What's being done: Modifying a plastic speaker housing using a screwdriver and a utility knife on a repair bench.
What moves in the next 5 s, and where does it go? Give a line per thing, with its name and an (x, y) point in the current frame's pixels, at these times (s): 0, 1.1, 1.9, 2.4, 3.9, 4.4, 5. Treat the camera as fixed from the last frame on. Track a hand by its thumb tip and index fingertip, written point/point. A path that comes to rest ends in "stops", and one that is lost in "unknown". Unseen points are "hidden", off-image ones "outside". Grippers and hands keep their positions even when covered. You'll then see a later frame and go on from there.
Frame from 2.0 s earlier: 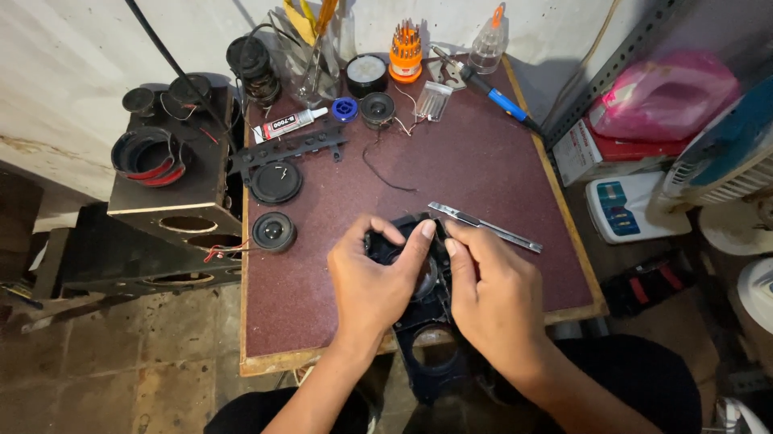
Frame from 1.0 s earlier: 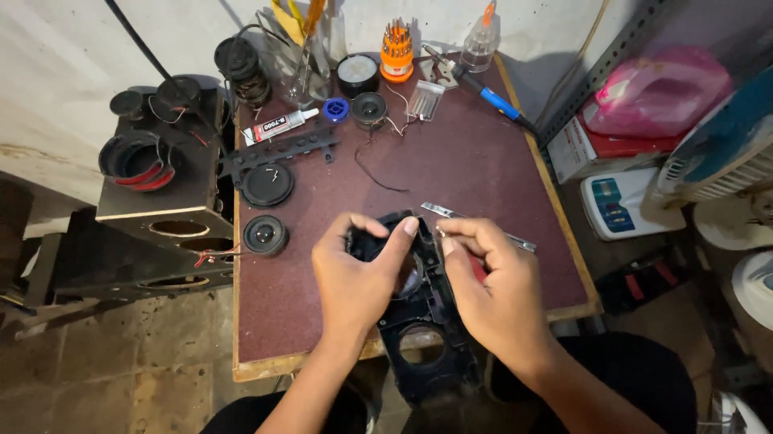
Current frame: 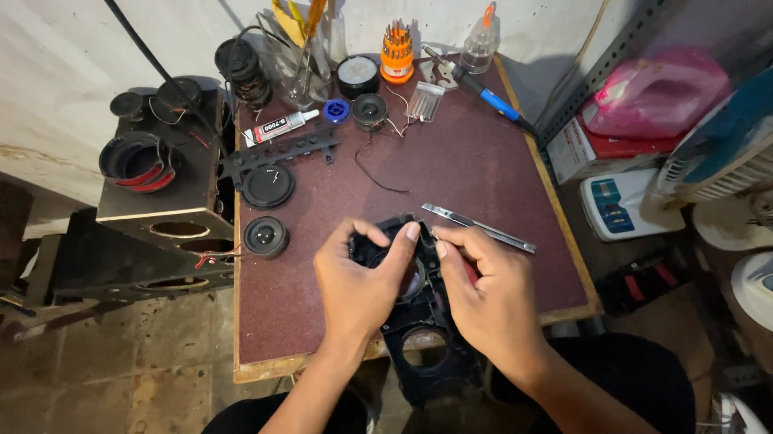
red-handled screwdriver: (469, 269) (475, 268) (472, 263) (463, 264) (459, 265) (457, 262) (445, 252)
left hand: (411, 225)/(384, 250) (421, 230)/(396, 239) (416, 229)/(389, 242) (407, 222)/(380, 246) (400, 221)/(361, 253) (401, 220)/(364, 252) (398, 219)/(366, 246)
right hand: (441, 246)/(433, 230) (451, 240)/(435, 222) (449, 241)/(434, 229) (440, 247)/(430, 237) (437, 248)/(423, 226) (435, 245)/(423, 226) (430, 233)/(416, 220)

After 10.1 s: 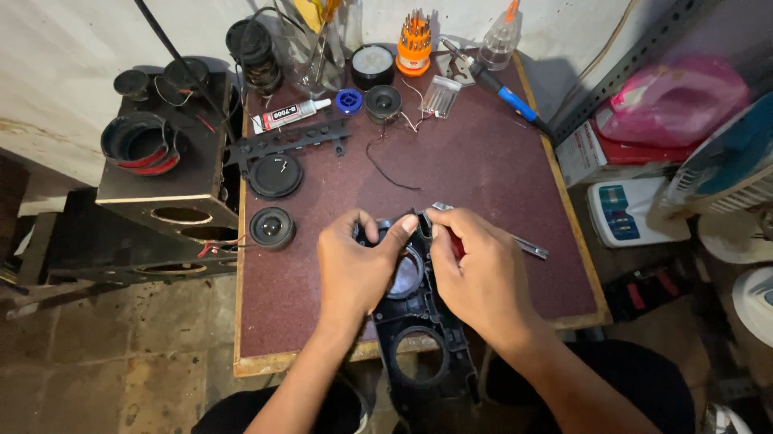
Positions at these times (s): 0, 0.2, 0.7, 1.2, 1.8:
black plastic speaker housing: (413, 309) (413, 310) (412, 325) (418, 333) (423, 340)
left hand: (405, 219)/(371, 243) (413, 220)/(377, 244) (439, 249)/(387, 262) (447, 253)/(394, 267) (458, 268)/(401, 274)
right hand: (440, 224)/(427, 214) (441, 218)/(424, 210) (438, 242)/(424, 225) (444, 246)/(437, 237) (484, 268)/(475, 264)

